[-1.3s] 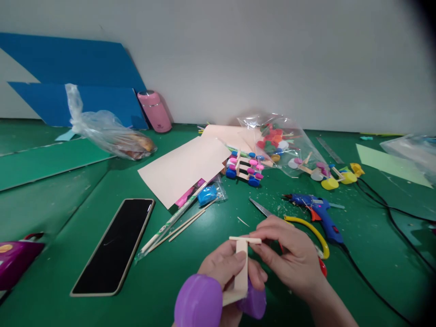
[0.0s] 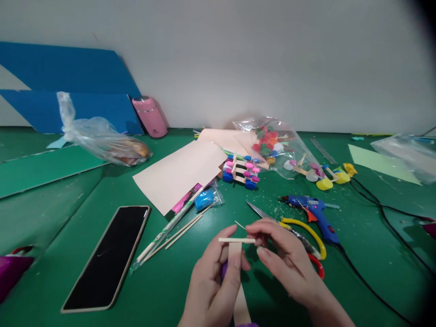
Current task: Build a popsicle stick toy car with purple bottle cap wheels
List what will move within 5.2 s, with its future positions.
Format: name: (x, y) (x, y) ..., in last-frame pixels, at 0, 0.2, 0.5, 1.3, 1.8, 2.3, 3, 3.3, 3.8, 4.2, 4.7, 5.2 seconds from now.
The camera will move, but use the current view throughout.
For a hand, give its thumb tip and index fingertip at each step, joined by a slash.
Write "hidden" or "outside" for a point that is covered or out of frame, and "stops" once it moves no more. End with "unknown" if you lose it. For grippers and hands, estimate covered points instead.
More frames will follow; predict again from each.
popsicle stick toy with purple bottle cap wheels: (238, 292) (238, 295) (237, 294) (239, 297) (239, 296) (236, 277) (229, 255) (229, 255) (230, 256) (230, 258) (231, 271) (234, 279)
left hand: (242, 254)/(236, 229) (239, 255)/(233, 230) (236, 254)/(230, 231) (237, 260)/(230, 234) (238, 262)/(235, 235) (230, 259)/(235, 231) (217, 241)/(224, 237) (216, 243)/(225, 236) (223, 239)/(228, 235) (225, 240)/(229, 233) (234, 236)/(239, 242) (246, 248)/(248, 252)
right hand: (256, 250)/(247, 233) (247, 251)/(241, 239) (245, 246)/(238, 239) (245, 248)/(236, 234) (251, 250)/(243, 251) (246, 238)/(245, 254) (237, 224)/(239, 241) (236, 225)/(242, 243) (236, 225)/(241, 242) (238, 224)/(240, 242) (285, 221)/(280, 215) (316, 224)/(320, 213)

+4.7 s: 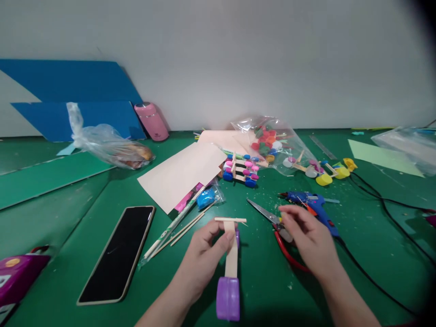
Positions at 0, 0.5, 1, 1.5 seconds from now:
popsicle stick toy with purple bottle cap wheels: (232, 262) (234, 269) (242, 280) (239, 277)
left hand: (234, 230)/(239, 235) (245, 240)/(247, 245) (250, 244)/(249, 254) (245, 244)/(246, 250)
right hand: (283, 215)/(279, 210) (315, 218)/(319, 207) (254, 246)/(245, 232) (253, 244)/(246, 242)

